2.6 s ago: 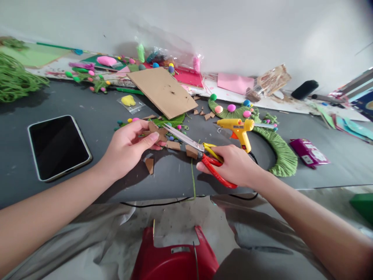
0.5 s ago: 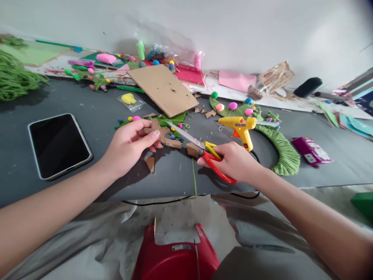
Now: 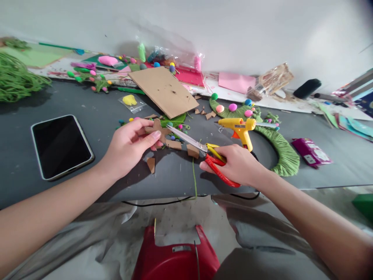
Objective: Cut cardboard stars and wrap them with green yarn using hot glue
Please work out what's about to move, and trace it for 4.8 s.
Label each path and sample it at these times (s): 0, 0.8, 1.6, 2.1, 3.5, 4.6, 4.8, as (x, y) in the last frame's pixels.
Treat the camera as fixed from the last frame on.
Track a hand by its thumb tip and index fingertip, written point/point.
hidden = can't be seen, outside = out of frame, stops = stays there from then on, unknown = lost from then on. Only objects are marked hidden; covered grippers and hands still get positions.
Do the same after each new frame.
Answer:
left hand: (161, 135)/(160, 129) (161, 135)/(158, 130) (161, 135)/(159, 133) (161, 135)/(159, 132) (162, 137)/(160, 132) (160, 134)/(157, 126) (157, 132)/(153, 120)

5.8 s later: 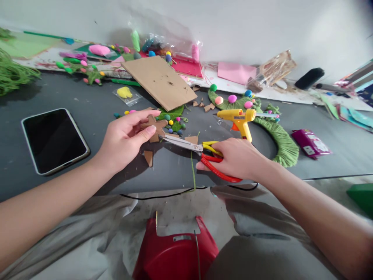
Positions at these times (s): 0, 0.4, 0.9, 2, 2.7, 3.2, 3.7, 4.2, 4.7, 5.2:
red and yellow scissors: (202, 149) (202, 150) (202, 150) (202, 151) (202, 150) (201, 150) (205, 148) (207, 141) (203, 142) (204, 142)
left hand: (158, 129)/(159, 113) (158, 131)/(161, 115) (159, 129)/(162, 115) (161, 132)/(163, 119) (160, 132)/(163, 120) (161, 132)/(163, 120) (156, 126)/(152, 118) (162, 130)/(155, 121) (163, 130)/(159, 122) (163, 131)/(159, 122)
right hand: (199, 163)/(225, 162) (199, 163)/(225, 162) (198, 162)/(226, 162) (199, 163)/(223, 163) (200, 162)/(224, 163) (201, 160)/(224, 162) (201, 160)/(227, 163) (200, 155)/(223, 158) (197, 157)/(219, 158) (195, 156)/(216, 159)

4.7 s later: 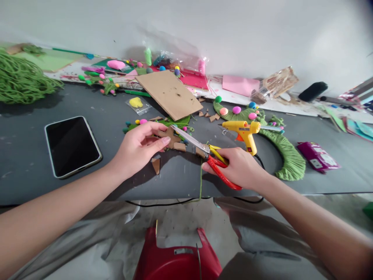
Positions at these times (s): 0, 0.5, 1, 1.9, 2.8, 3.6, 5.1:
left hand: (173, 140)/(168, 131) (172, 141)/(168, 132) (171, 140)/(168, 132) (171, 141)/(168, 133) (170, 139)/(164, 130) stops

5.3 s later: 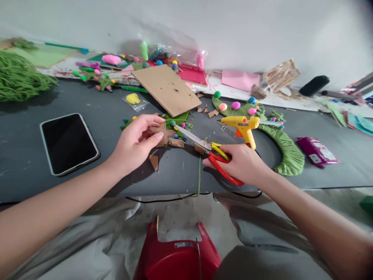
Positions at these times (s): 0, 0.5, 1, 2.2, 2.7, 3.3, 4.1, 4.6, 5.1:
small cardboard star: (163, 134) (164, 130) (165, 132) (174, 147) (179, 150) (177, 152) (182, 151) (188, 150) (169, 129)
red and yellow scissors: (211, 149) (231, 143) (221, 145) (212, 135) stops
green yarn strand: (199, 175) (199, 175) (199, 175) (199, 175) (199, 175) (201, 179) (206, 178) (209, 179) (237, 201)
left hand: (165, 136)/(164, 124) (166, 133)/(160, 118) (163, 133)/(154, 122) (168, 145)/(164, 138) (175, 148)/(170, 140) (174, 149)/(170, 143) (182, 157)/(175, 145) (186, 155)/(182, 153) (197, 163)/(171, 124)
right hand: (206, 162)/(224, 165) (215, 153)/(234, 155) (217, 155)/(223, 151) (210, 141)/(205, 142) (204, 147)/(197, 135) (203, 155)/(206, 156) (214, 140)/(213, 141) (210, 139)/(209, 134) (210, 155)/(206, 146)

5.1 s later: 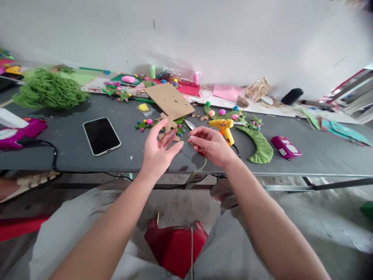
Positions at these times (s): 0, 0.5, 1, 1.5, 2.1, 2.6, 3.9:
small cardboard star: (168, 124) (175, 127) (180, 128) (179, 131) (176, 123) (176, 128) (165, 128)
green yarn strand: (205, 162) (204, 163) (205, 163) (205, 163) (204, 162) (203, 163) (195, 171)
left hand: (184, 143)/(170, 121) (185, 141)/(175, 126) (190, 146)/(180, 128) (186, 145)/(179, 130) (187, 146)/(179, 126) (185, 145)/(179, 129) (171, 135)/(165, 127)
right hand: (191, 138)/(191, 135) (188, 140)/(189, 137) (186, 144)/(189, 140) (189, 140)/(193, 138) (190, 140)/(194, 139) (193, 137)/(198, 135) (178, 149)/(181, 149)

